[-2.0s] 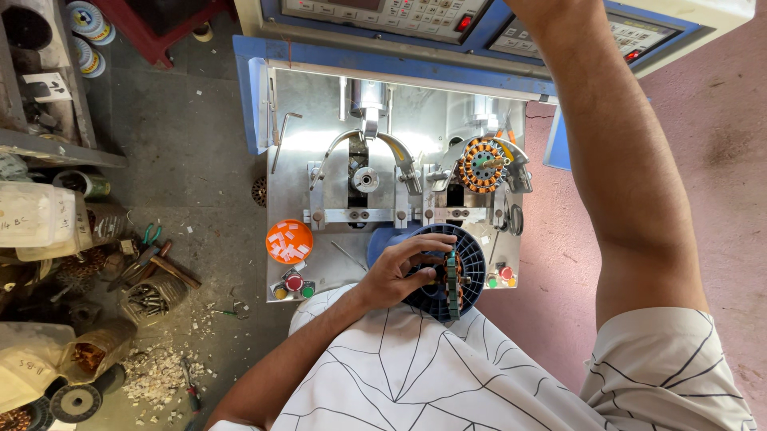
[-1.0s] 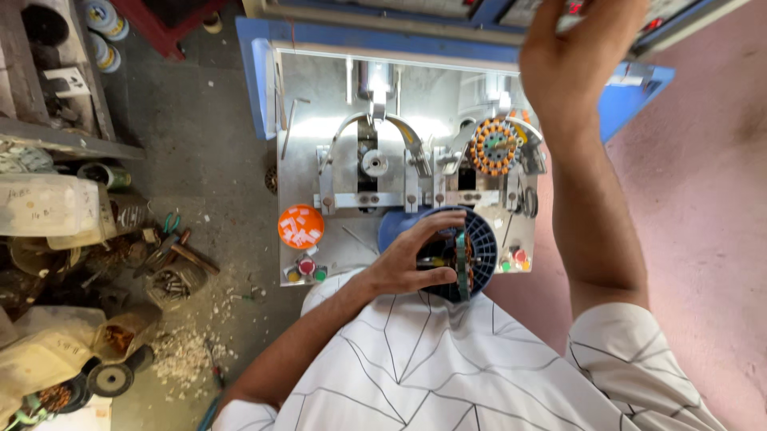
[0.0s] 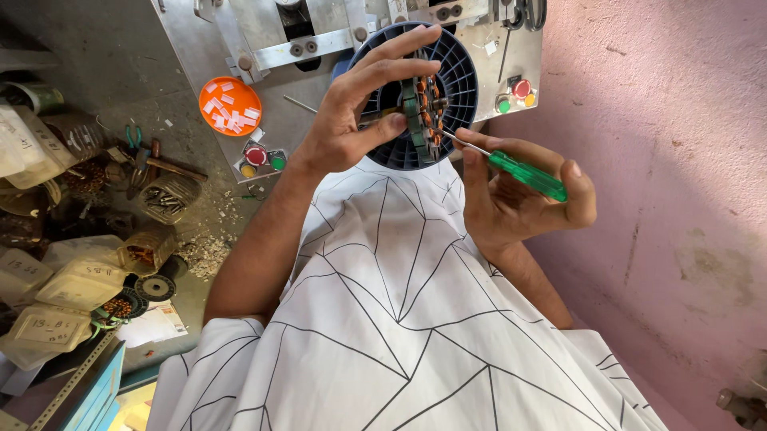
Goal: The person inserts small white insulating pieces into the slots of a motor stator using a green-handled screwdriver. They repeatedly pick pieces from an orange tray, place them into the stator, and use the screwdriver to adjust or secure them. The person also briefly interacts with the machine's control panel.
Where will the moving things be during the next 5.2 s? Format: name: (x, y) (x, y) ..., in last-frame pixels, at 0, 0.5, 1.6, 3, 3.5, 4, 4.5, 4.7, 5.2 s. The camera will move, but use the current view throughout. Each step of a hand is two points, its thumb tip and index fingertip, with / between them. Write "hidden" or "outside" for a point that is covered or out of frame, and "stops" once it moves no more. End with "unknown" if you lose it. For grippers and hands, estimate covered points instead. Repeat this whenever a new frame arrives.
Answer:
copper-wound motor stator with shaft: (423, 110) (420, 119) (433, 116) (441, 84) stops
green-handled screwdriver: (508, 165) (466, 180) (499, 71) (571, 119) (500, 161) (554, 142) (604, 125) (613, 111) (602, 99)
small white insulating piece: hidden hidden hidden hidden (268, 95) (419, 165) (549, 131) (574, 119) (566, 107)
left hand: (407, 128)/(428, 78) (415, 141)/(419, 105) (423, 120)/(432, 92) (218, 92)/(211, 89) (269, 102)/(263, 94) (416, 164)/(411, 158) (545, 133)/(547, 125) (567, 118)/(572, 109) (561, 104)/(564, 98)
right hand: (476, 147)/(563, 164) (445, 162)/(489, 190) (469, 87)/(527, 23) (536, 127)/(630, 89) (500, 140)/(500, 115) (422, 166)/(431, 161) (542, 135)/(559, 119) (567, 117)/(585, 106) (558, 108)/(576, 95)

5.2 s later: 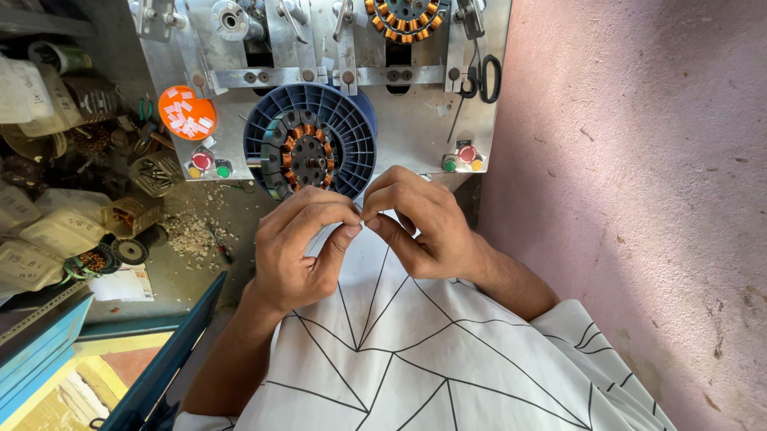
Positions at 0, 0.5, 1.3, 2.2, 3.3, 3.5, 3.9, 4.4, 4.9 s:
copper-wound motor stator with shaft: (300, 156) (300, 156) (300, 156) (298, 181) (298, 186) (294, 188) (288, 189) (288, 184) (286, 193)
green-handled screwdriver: (405, 221) (400, 220) (375, 232) (299, 237) (292, 214) (301, 203) (312, 186) (312, 189) (338, 222)
small white insulating piece: (362, 223) (356, 221) (327, 223) (270, 200) (268, 190) (270, 194) hidden hidden hidden
left hand: (354, 220)/(351, 216) (348, 218)/(345, 215) (319, 227)/(311, 214) (247, 204)/(241, 166) (253, 198)/(253, 178) (246, 202)/(247, 175) (236, 206)/(241, 172) (254, 209)/(232, 146) (292, 243)/(242, 180)
right hand: (369, 218)/(370, 215) (364, 216)/(364, 213) (334, 233)/(335, 219) (278, 204)/(272, 202) (280, 195)/(267, 191) (276, 202)/(270, 189) (287, 194)/(286, 181) (293, 187)/(297, 159) (323, 219)/(385, 212)

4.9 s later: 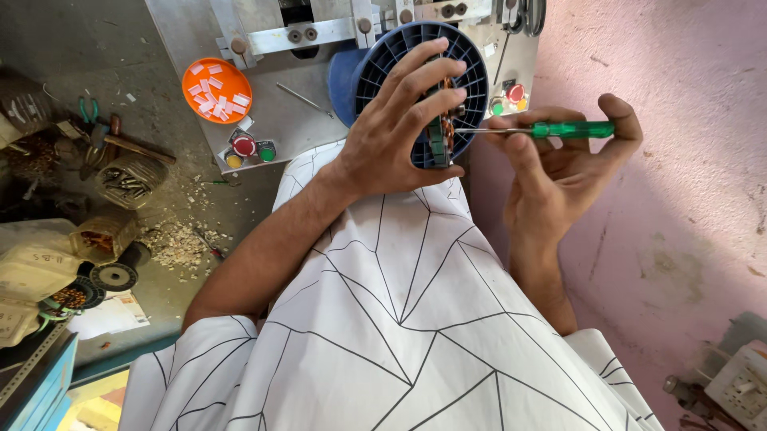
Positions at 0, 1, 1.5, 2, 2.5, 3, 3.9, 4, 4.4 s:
copper-wound motor stator with shaft: (440, 123) (445, 125) (448, 123) (451, 106) stops
green-handled screwdriver: (543, 129) (516, 143) (532, 100) (615, 131) (565, 117) (573, 123) (566, 129) stops
left hand: (468, 170)/(460, 94) (438, 142)/(452, 105) (441, 132)/(455, 100) (346, 85)/(335, 63) (219, 89)/(207, 72) (203, 86)/(199, 78) (216, 84)/(204, 77) (214, 84)/(203, 75) (228, 80)/(220, 73)
right hand: (531, 128)/(605, 104) (485, 138)/(556, 125) (496, 103)/(579, 52) (564, 125)/(669, 106) (528, 124)/(619, 91) (536, 129)/(626, 97) (537, 130)/(622, 103) (536, 131)/(623, 103) (532, 135)/(617, 103)

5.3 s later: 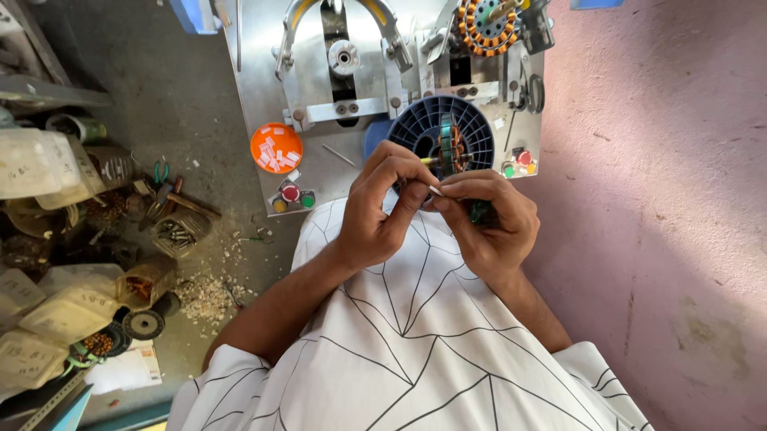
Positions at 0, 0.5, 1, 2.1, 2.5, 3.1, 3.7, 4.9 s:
copper-wound motor stator with shaft: (451, 150) (451, 150) (454, 161) (457, 171) (458, 172) (458, 171) (465, 172) (447, 177)
green-handled screwdriver: (478, 212) (495, 220) (508, 205) (493, 195) (487, 193) (504, 162) (508, 148) (500, 218)
small white insulating piece: (435, 190) (454, 205) (473, 176) (462, 169) (459, 170) (460, 170) hidden hidden
left hand: (426, 183)/(429, 179) (443, 204)/(445, 198) (436, 178)/(436, 149) (446, 186)/(455, 159) (447, 179)/(458, 157) (443, 174)/(455, 148) (445, 177)/(455, 145) (440, 186)/(452, 152)
right hand: (438, 196)/(449, 187) (458, 202)/(465, 197) (477, 181)/(485, 174) (464, 173)/(474, 171) (464, 174)/(468, 171) (466, 173)/(466, 160) (469, 170)/(476, 153) (477, 202)/(524, 230)

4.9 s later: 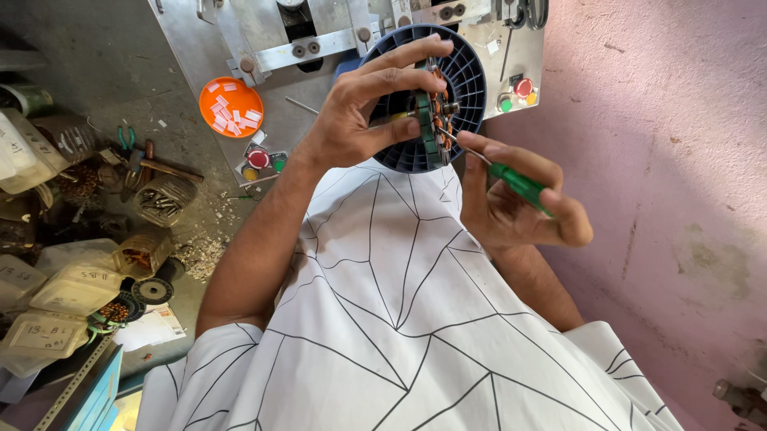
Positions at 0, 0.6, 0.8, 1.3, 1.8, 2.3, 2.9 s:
copper-wound motor stator with shaft: (434, 117) (440, 115) (443, 113) (442, 113) (458, 88) stops
green-handled screwdriver: (503, 174) (502, 122) (539, 101) (498, 67) (583, 118) (519, 90) (518, 100)
left hand: (425, 136)/(437, 89) (432, 129)/(441, 94) (429, 120)/(441, 89) (428, 122)/(437, 89) (379, 89)/(366, 58) (245, 112)/(238, 97) (232, 94)/(231, 92)
right hand: (473, 153)/(537, 189) (480, 120)/(540, 117) (498, 93)/(580, 73) (468, 78)/(522, 30) (542, 93)/(586, 76) (499, 74)/(508, 62) (492, 87)/(503, 66)

